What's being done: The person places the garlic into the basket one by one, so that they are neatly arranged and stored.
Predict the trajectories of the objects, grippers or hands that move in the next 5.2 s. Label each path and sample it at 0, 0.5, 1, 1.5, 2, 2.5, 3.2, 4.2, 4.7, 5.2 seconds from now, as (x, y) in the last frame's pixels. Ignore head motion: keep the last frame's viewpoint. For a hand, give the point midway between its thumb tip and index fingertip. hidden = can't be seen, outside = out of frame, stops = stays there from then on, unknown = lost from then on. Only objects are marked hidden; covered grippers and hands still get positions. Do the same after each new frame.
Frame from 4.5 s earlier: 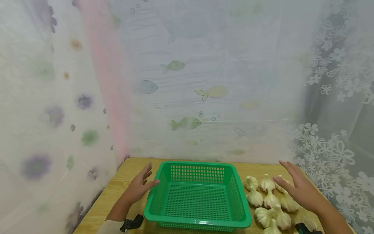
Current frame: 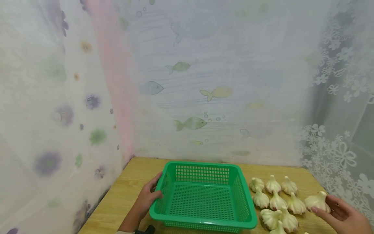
white garlic bulb: (316, 203) (294, 182) (268, 172) (246, 169) (227, 167) (210, 168) (191, 172) (179, 183) stops
right hand: (319, 197) (295, 179) (267, 169) (246, 166) (226, 165) (208, 166) (189, 171) (178, 180) stops

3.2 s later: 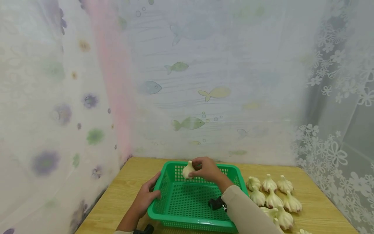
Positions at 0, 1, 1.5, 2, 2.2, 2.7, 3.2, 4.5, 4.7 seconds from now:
white garlic bulb: (189, 171) (176, 181) (176, 181) (175, 181) (176, 185) stops
right hand: (187, 170) (176, 178) (175, 179) (176, 179) (176, 178) (178, 172) (195, 166) (284, 186) (294, 190)

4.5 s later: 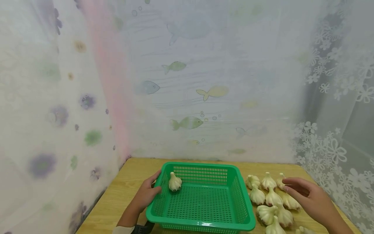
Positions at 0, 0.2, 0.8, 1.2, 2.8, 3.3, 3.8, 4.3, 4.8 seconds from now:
white garlic bulb: (304, 231) (304, 231) (304, 231) (304, 231) (305, 227) (304, 227) (303, 224) (299, 213) (287, 200)
right hand: (280, 183) (290, 187) (304, 202) (300, 212) (298, 220) (300, 221) (298, 215) (294, 203) (283, 190)

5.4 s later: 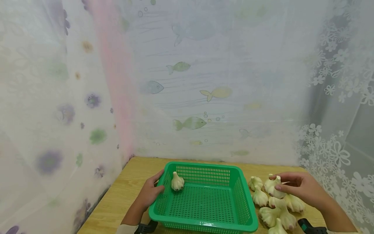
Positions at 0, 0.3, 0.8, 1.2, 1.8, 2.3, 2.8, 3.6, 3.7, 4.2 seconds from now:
white garlic bulb: (275, 187) (265, 180) (246, 174) (235, 171) (217, 171) (207, 173) (200, 175) (195, 184) (195, 185) (193, 187)
right hand: (273, 180) (263, 173) (245, 168) (233, 166) (214, 167) (204, 169) (197, 172) (192, 180) (191, 181) (191, 184)

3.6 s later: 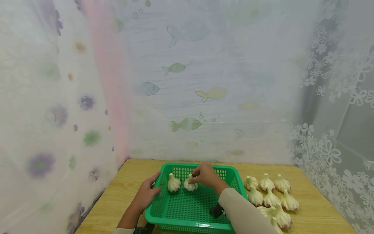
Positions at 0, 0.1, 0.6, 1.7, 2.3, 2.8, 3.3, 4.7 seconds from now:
right hand: (187, 180) (187, 181) (187, 184) (186, 189) (190, 189) (190, 186) (191, 176) (231, 166)

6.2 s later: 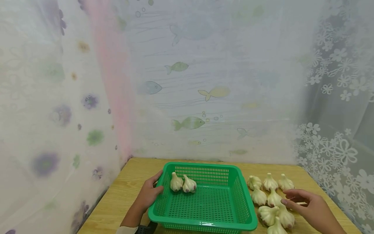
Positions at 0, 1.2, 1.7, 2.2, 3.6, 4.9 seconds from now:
white garlic bulb: (286, 218) (285, 217) (286, 216) (286, 216) (274, 191) (237, 172)
right hand: (281, 195) (282, 209) (283, 212) (285, 212) (271, 189) (234, 170)

